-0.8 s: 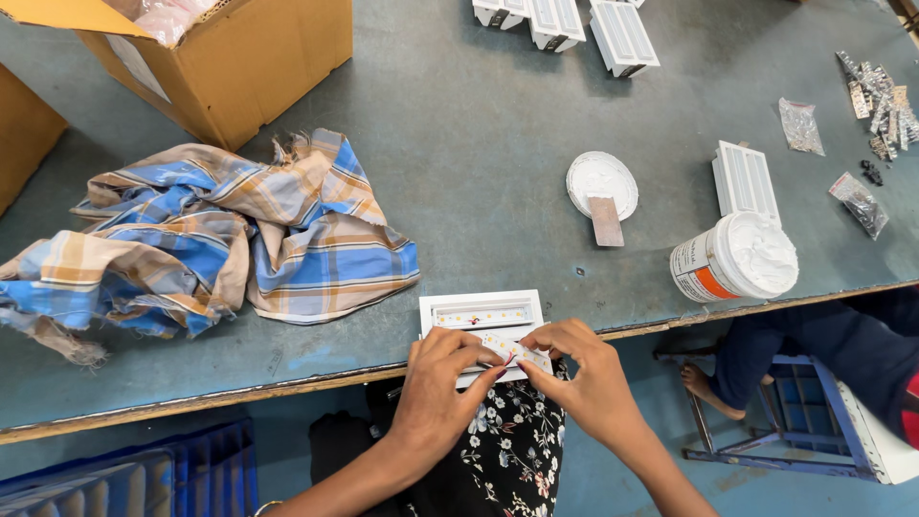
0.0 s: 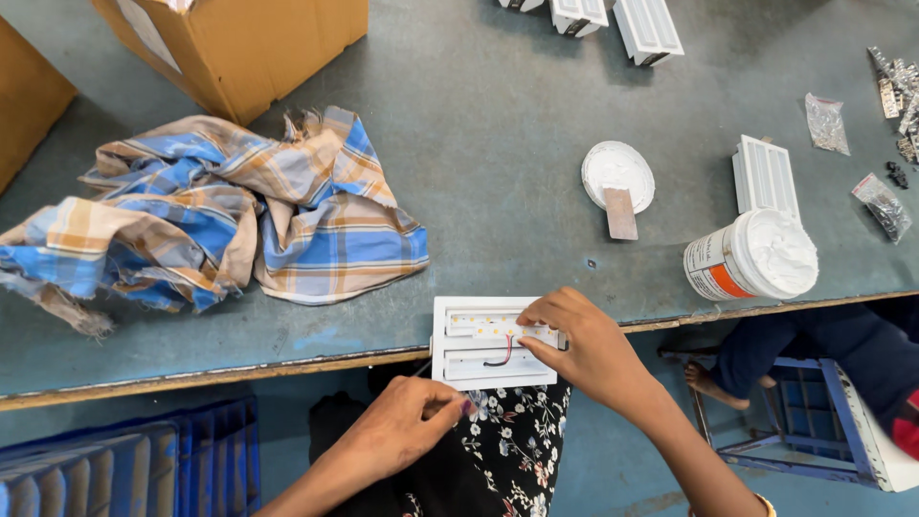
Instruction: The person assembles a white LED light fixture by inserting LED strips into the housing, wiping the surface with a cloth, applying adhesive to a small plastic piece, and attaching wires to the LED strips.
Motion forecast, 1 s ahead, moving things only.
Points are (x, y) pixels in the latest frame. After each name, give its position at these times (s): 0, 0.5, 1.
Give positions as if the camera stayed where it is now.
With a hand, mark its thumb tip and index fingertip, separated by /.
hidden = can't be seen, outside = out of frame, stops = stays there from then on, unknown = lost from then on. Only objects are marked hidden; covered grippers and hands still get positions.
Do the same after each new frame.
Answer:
white light fixture housing: (494, 342) (497, 320) (498, 316)
LED strip with red and black wires: (513, 333) (506, 302) (512, 319)
left hand: (466, 405)/(460, 408) (486, 389)/(483, 379) (481, 356)/(494, 351)
right hand: (524, 344)/(526, 321) (517, 321)/(521, 299) (522, 337)/(522, 315)

